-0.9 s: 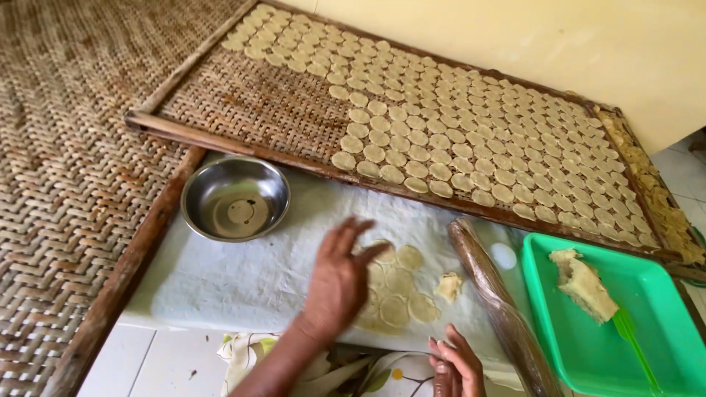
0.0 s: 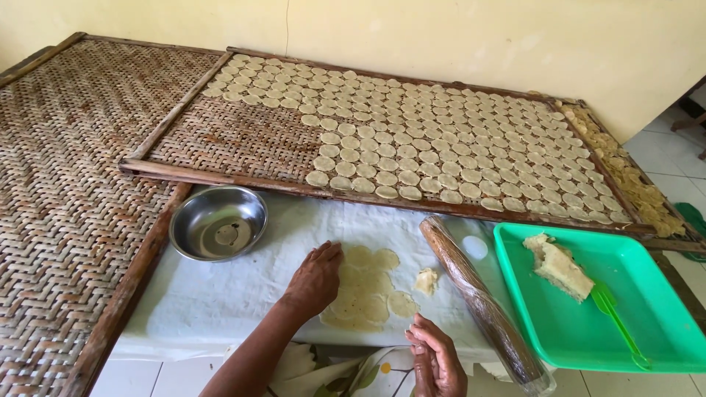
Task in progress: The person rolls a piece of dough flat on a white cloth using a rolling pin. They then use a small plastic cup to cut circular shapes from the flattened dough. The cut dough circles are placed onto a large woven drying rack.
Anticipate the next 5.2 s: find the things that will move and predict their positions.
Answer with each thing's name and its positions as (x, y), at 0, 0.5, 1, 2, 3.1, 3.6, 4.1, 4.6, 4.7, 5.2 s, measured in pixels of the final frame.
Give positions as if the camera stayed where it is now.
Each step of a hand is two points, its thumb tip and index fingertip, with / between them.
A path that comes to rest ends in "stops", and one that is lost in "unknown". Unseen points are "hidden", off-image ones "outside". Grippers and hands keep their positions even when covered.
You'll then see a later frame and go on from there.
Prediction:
thin scrap of dough trimmings: (344, 298) (338, 300) (337, 308) (342, 319) (362, 322) (365, 320) (368, 321) (373, 323) (371, 324) (365, 322)
left hand: (327, 273)/(338, 251) (328, 275)/(324, 274) (326, 291)/(332, 283) (326, 327)/(325, 320) (350, 326)/(349, 318) (352, 330)/(357, 316) (368, 331)/(358, 319) (354, 334)/(354, 318) (347, 334)/(353, 316) (349, 324)/(356, 315)
right hand: (419, 346)/(416, 329) (419, 345)/(416, 329) (419, 347)/(414, 330) (415, 347)/(413, 328) (417, 345)/(413, 326) (417, 343)/(414, 325) (416, 342)/(413, 325) (399, 344)/(396, 311) (396, 345)/(390, 310) (367, 335)/(366, 304)

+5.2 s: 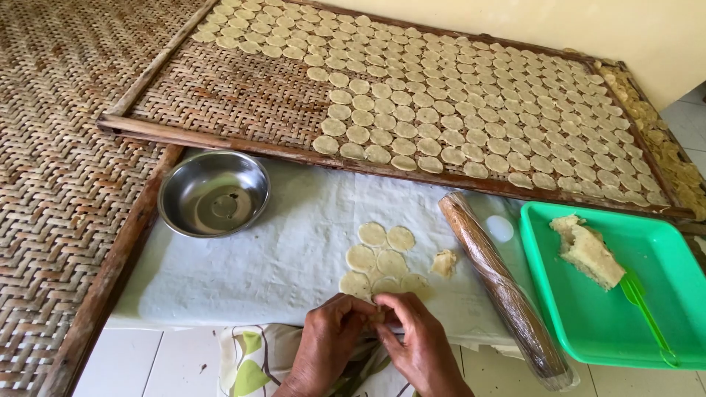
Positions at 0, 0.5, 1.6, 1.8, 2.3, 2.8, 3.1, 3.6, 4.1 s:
thin scrap of dough trimmings: (376, 314) (449, 250) hidden hidden hidden (421, 243) (426, 240) stops
left hand: (360, 318)/(367, 308) (409, 255)/(422, 236) (354, 211)/(356, 198) (353, 212)/(356, 200) (353, 213)/(355, 200) (351, 212)/(355, 200) (355, 211)/(357, 199) (363, 217)/(368, 202) (362, 219)/(368, 202)
right hand: (378, 329)/(379, 296) (463, 259)/(457, 244) (406, 255)/(383, 241) (394, 254)/(372, 238) (399, 247)/(381, 233) (438, 240)/(423, 223) (451, 251)/(449, 240) (451, 240)/(445, 225) (391, 277)/(367, 267)

